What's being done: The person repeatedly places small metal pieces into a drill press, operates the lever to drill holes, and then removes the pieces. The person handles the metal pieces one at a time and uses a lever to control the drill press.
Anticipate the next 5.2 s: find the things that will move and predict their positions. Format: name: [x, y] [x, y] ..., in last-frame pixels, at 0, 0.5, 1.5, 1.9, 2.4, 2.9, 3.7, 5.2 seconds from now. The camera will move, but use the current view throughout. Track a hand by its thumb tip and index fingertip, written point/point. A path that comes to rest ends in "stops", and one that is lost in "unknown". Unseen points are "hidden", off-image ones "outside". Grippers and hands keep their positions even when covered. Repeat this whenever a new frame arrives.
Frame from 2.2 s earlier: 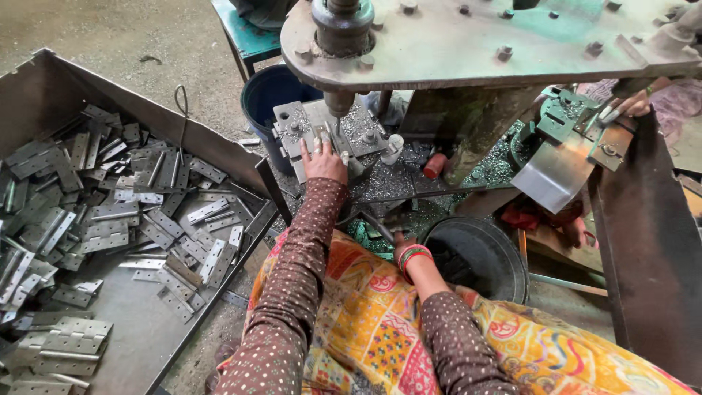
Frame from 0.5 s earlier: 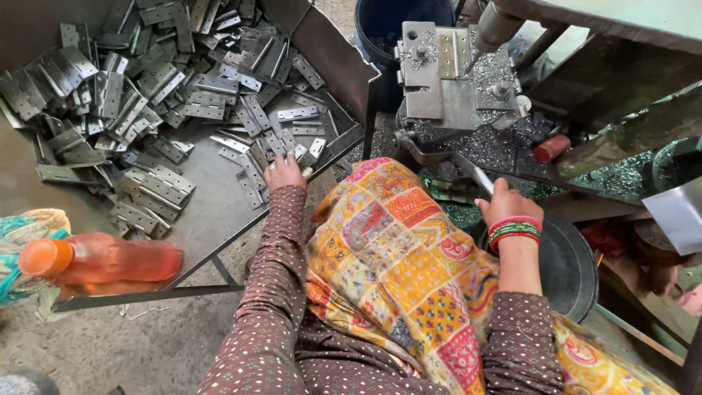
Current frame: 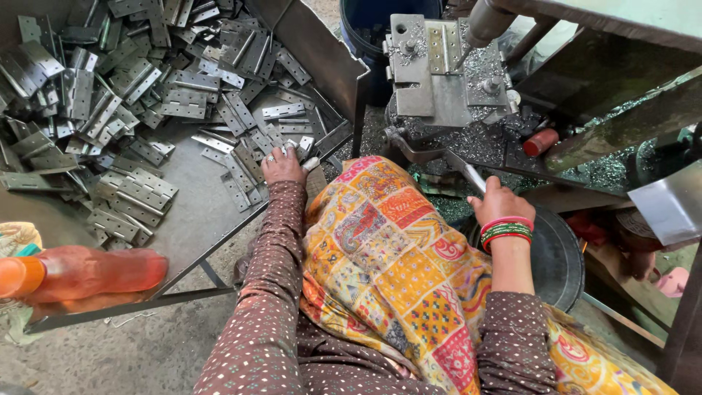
drill press lever handle: [472, 176] [472, 175] [474, 181] [473, 181] [464, 178] [455, 183] [448, 191] [468, 178]
steel hinge: [292, 150] [292, 151] [421, 77] [455, 108] [449, 87] [447, 86] [442, 62] [453, 88]
left hand: [305, 167]/[288, 148] [292, 154]/[289, 153] [401, 89]/[398, 66] [447, 143]/[439, 114] [444, 112]/[436, 107] [439, 119]/[433, 112] [434, 101]/[427, 106] [457, 107]/[453, 102]
right hand: [470, 199]/[494, 193] [470, 199]/[493, 191] [473, 201]/[491, 194] [471, 201]/[489, 195] [468, 203]/[485, 198] [466, 203]/[476, 199] [465, 201]/[469, 211] [472, 198]/[487, 193]

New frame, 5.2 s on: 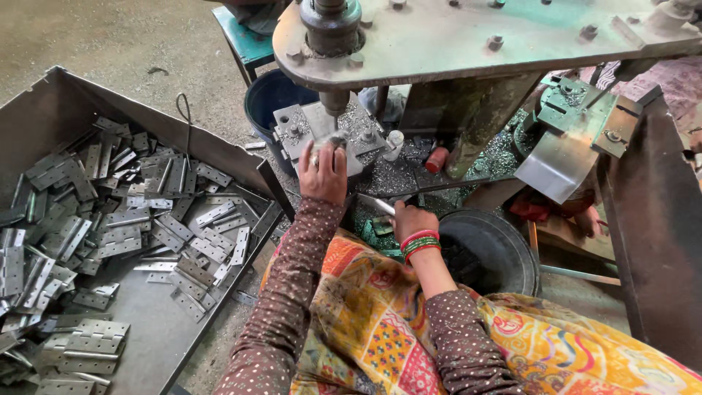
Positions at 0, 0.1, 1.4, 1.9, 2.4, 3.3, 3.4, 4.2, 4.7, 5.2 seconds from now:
drill press lever handle: [383, 205] [384, 205] [385, 218] [382, 221] [383, 217] [393, 206] [394, 206] [388, 206] [387, 206] [383, 208]
steel hinge: [331, 144] [332, 151] [334, 147] [330, 143] [321, 129] [319, 118] stops
steel hinge: [192, 273] [192, 273] [192, 273] [192, 273] [192, 273] [192, 273] [192, 273] [191, 271] [309, 151] [329, 158]
left hand: [343, 155]/[339, 153] [337, 164]/[336, 153] [343, 170]/[341, 168] [340, 164]/[337, 165] [340, 161]/[337, 162] [243, 241]/[221, 239] [230, 253]/[202, 252] [209, 274]/[180, 268] [316, 173]/[300, 150] [349, 176]/[326, 164]
right hand: [393, 220]/[403, 211] [393, 219]/[402, 210] [401, 232]/[407, 224] [399, 224]/[408, 230] [402, 239]/[405, 225] [400, 223]/[417, 211] [399, 222]/[416, 212] [397, 224]/[409, 213] [392, 226]/[404, 214] [390, 225]/[402, 214]

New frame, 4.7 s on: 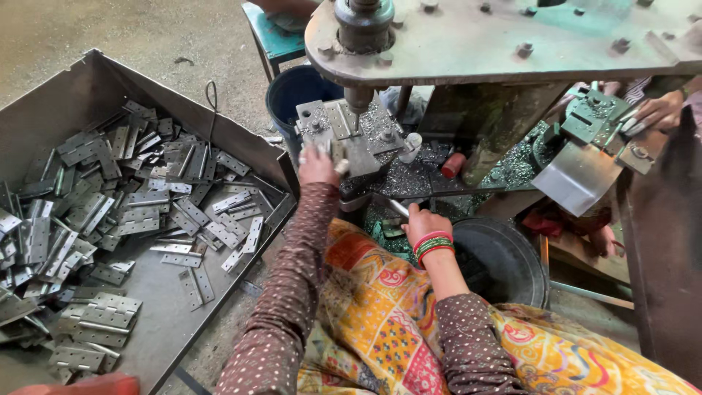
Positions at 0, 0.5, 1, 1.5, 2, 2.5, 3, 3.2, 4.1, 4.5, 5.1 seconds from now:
drill press lever handle: [398, 207] [394, 209] [394, 210] [394, 222] [395, 218] [396, 234] [395, 228] [397, 231] [396, 213] stops
steel hinge: [326, 148] [346, 156] [351, 147] [350, 144] [353, 135] [350, 146] [342, 129] [345, 135] [355, 160] [350, 144] [349, 158]
left hand: [330, 170]/[317, 147] [363, 175]/[341, 163] [359, 166]/[355, 155] [364, 163]/[355, 162] [361, 168]/[354, 164] [361, 158]/[353, 158] [354, 161]/[351, 162] [357, 158]/[353, 155] [361, 188]/[359, 175] [362, 156]/[354, 150] [354, 179]/[339, 163]
right hand: [402, 227]/[415, 216] [400, 226]/[413, 217] [402, 231]/[414, 218] [412, 229]/[421, 232] [409, 230]/[422, 241] [410, 234]/[424, 239] [412, 234]/[424, 238] [410, 236]/[419, 239] [405, 224]/[415, 216] stops

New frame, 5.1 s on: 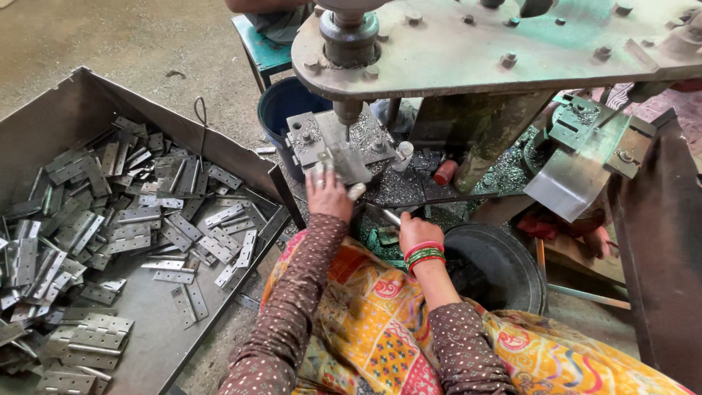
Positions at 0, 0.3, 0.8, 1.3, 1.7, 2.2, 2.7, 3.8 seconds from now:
drill press lever handle: [389, 216] [391, 215] [393, 224] [391, 231] [393, 237] [392, 228] [400, 210] [392, 213]
steel hinge: [343, 163] [344, 151] [347, 151] [341, 150] [339, 138] [331, 126] stops
steel hinge: [246, 248] [246, 248] [246, 248] [246, 248] [246, 248] [246, 248] [241, 234] [246, 176]
left hand: [349, 184]/[334, 168] [355, 172]/[349, 166] [354, 174]/[351, 172] [352, 168]/[351, 169] [349, 168]/[348, 168] [351, 156]/[349, 159] [270, 233]/[252, 230] [257, 188]/[248, 186]
right hand: [401, 228]/[408, 221] [401, 234]/[411, 224] [408, 247]/[414, 232] [406, 239]/[415, 235] [405, 235]/[413, 238] [404, 233]/[415, 237] [405, 226]/[421, 217] [400, 227]/[412, 220]

